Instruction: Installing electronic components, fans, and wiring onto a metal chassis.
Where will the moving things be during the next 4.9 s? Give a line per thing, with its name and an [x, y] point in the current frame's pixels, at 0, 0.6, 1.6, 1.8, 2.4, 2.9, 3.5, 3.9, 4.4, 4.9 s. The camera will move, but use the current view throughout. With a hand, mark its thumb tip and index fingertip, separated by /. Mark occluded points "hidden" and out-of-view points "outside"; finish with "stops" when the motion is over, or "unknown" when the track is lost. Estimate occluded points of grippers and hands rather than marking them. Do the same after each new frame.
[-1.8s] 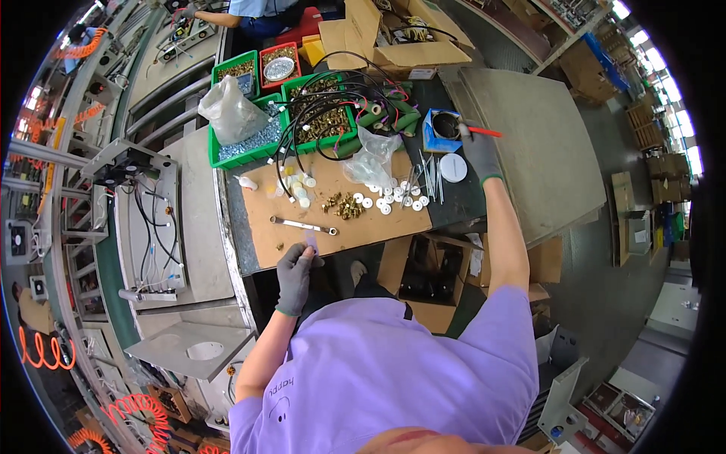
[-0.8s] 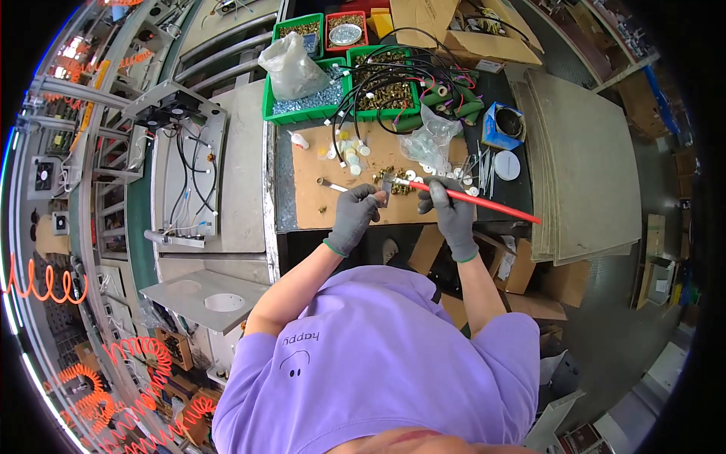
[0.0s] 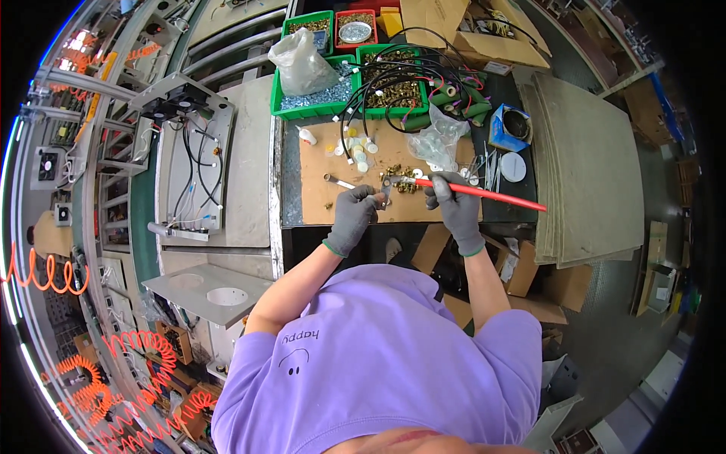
red-handled brush: [474, 192] [478, 195] [530, 139] [534, 146] [454, 193] [437, 193] [436, 208] [432, 216] [425, 222] [464, 213]
small translucent plate with holes: [386, 190] [389, 190] [359, 194] [356, 189] [369, 186] [369, 190] [365, 193] stops
left hand: [381, 195]/[382, 202] [383, 194]/[384, 201] [358, 198]/[361, 203] [355, 193]/[360, 200] [365, 187]/[366, 193] [365, 193]/[366, 199] [360, 194]/[362, 199] [359, 196]/[362, 201] stops
right hand: [435, 180]/[429, 178] [438, 186]/[432, 183] [516, 129]/[518, 121] [521, 131]/[524, 124] [427, 191]/[424, 188] [414, 193]/[413, 191] [415, 196]/[415, 196] [412, 201]/[411, 200] [408, 202]/[408, 201] [443, 192]/[440, 187]

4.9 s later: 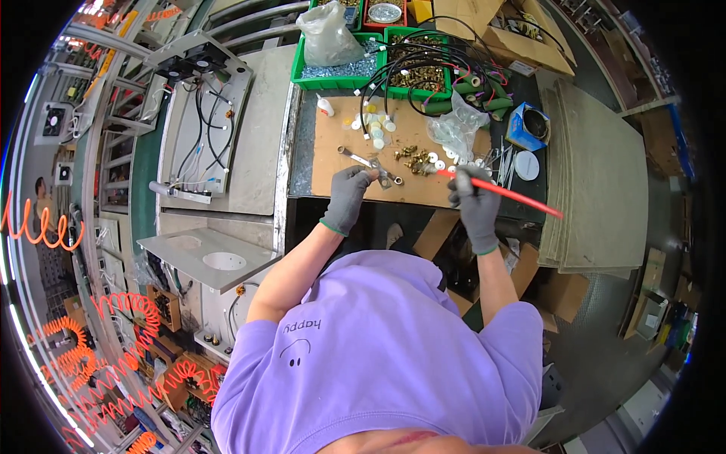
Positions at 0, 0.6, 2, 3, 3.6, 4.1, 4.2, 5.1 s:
red-handled brush: [492, 188] [588, 135] [547, 156] stops
small translucent plate with holes: [380, 173] [356, 189] [250, 354] [249, 392] [236, 376] [234, 369] [235, 369] [224, 361]
left hand: [375, 174]/[376, 182] [351, 189]/[351, 201] [250, 357]/[255, 356] [251, 394]/[254, 393] [237, 377]/[240, 377] [236, 371]/[238, 372] [236, 370]/[238, 371] [227, 363]/[228, 363]
right hand: [460, 177]/[458, 171] [588, 137]/[590, 124] [238, 334]/[234, 331] [187, 333]/[187, 331] [179, 294]/[178, 289] [178, 298]/[172, 293] [176, 297]/[171, 292] [178, 299]/[177, 295]

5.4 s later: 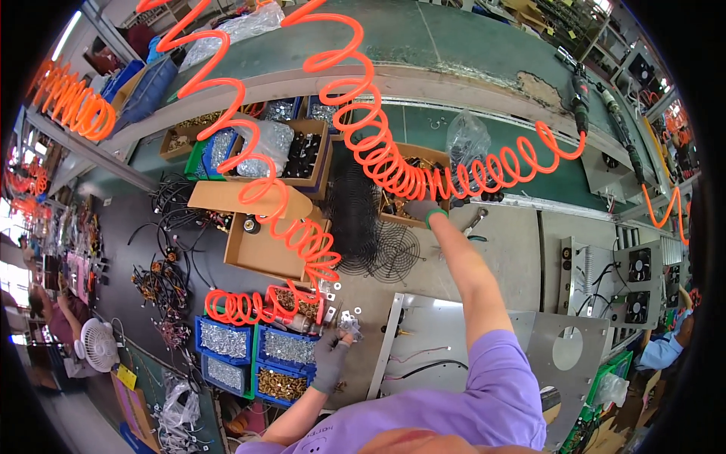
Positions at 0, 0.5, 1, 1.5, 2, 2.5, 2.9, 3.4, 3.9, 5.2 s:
small translucent plate with holes: [351, 329] [371, 308] hidden hidden hidden hidden hidden [412, 316] [332, 377] hidden
small brass fitting: hidden [433, 230] [422, 333] [401, 328] [391, 321] [387, 319] [382, 319] [379, 319] [401, 314] hidden
left hand: [349, 337]/[349, 339] [370, 312]/[362, 314] [404, 325]/[417, 323] [403, 321]/[404, 321] [391, 321]/[393, 321] [390, 319]/[394, 319] [390, 320]/[393, 319] [397, 318]/[413, 318] [318, 375]/[322, 369] [178, 413]/[178, 414]
right hand: [408, 202]/[406, 198] [432, 234]/[435, 229] [431, 341]/[431, 335] [416, 334]/[414, 330] [406, 327]/[404, 323] [399, 328]/[397, 322] [395, 327]/[393, 321] [393, 324]/[395, 322] [407, 317]/[403, 317] [458, 308]/[460, 304]

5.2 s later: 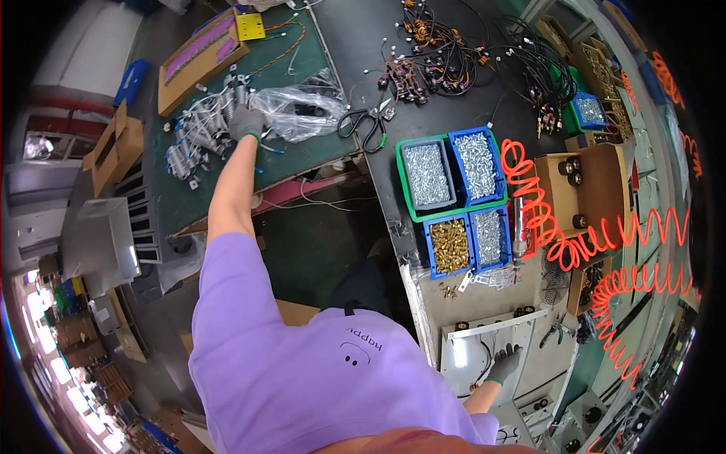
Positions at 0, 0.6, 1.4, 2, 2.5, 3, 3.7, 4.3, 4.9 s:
ribbed silver cylinder with brackets and wires: [239, 100] [229, 89] [535, 259] [537, 344] [531, 310] [482, 283] [452, 198] [451, 165] [461, 169]
left hand: [255, 109]/[249, 110] [225, 88]/[225, 89] [516, 269]/[538, 256] [543, 361]/[554, 334] [539, 318]/[537, 305] [495, 288]/[495, 271] [468, 209]/[468, 192] [468, 176]/[466, 164] [477, 180]/[473, 169]
right hand: [523, 349]/[517, 345] [524, 350]/[524, 346] [526, 350]/[548, 338] [504, 359]/[514, 341] [542, 352]/[543, 344] [544, 284]/[544, 274] [507, 203]/[509, 192] [486, 190]/[480, 167] [488, 167]/[488, 163]

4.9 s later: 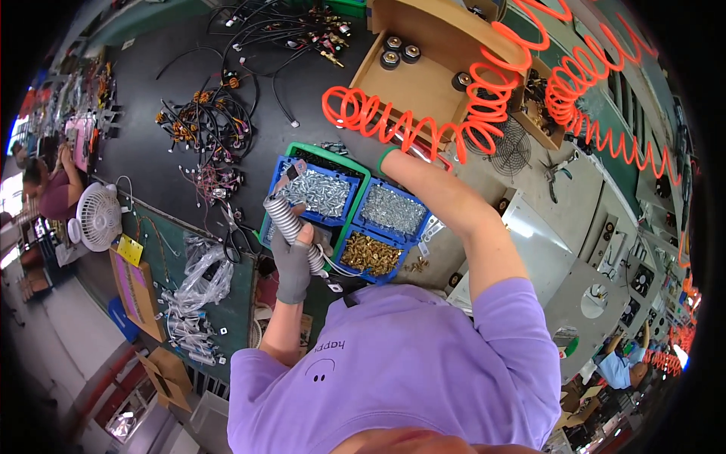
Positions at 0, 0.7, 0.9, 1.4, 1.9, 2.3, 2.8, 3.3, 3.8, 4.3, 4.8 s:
ribbed silver cylinder with brackets and wires: [293, 233] [405, 239] [465, 246] [510, 267] [495, 241] [493, 238] [491, 236] [494, 236] stops
small silver fastener: hidden [488, 203] [510, 219] [514, 227] hidden hidden hidden hidden hidden hidden hidden
left hand: [310, 225]/[305, 208] [429, 243]/[424, 222] [482, 254]/[477, 238] [523, 274]/[516, 260] [516, 263]/[509, 248] [518, 261]/[504, 243] [520, 258]/[505, 241] [517, 256]/[504, 238] [516, 248]/[508, 238] [513, 251]/[502, 238] [519, 251]/[507, 239]
right hand: [337, 147]/[335, 141] [491, 209]/[491, 186] [513, 226]/[513, 207] [515, 234]/[516, 222] [506, 222]/[505, 207] [493, 213]/[487, 204] [490, 208]/[487, 200] [494, 211]/[492, 200] stops

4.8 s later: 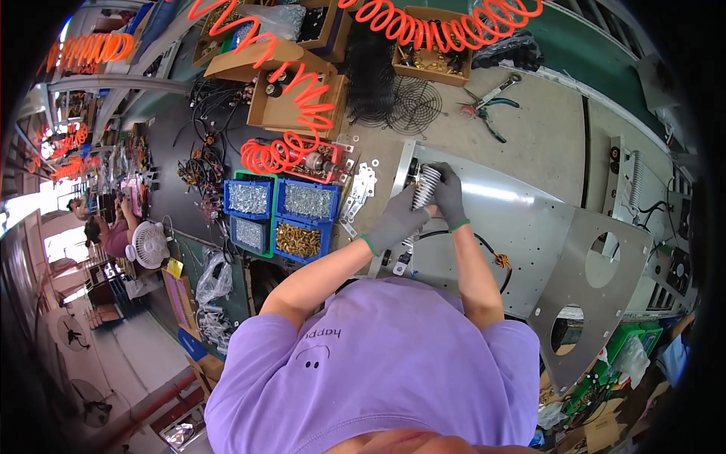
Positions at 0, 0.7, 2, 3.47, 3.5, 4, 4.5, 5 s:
ribbed silver cylinder with brackets and wires: [422, 197] [407, 198] [400, 193] [399, 191] [399, 190] [403, 193] [400, 192] [396, 191]
left hand: [435, 207]/[425, 199] [424, 200]/[420, 198] [415, 191]/[415, 187] [409, 179]/[410, 186] [409, 180]/[410, 186] [411, 182]/[412, 186] [410, 182]/[409, 187] [408, 180]/[408, 178]
right hand: [430, 177]/[428, 168] [424, 171]/[423, 168] [418, 161]/[419, 166] stops

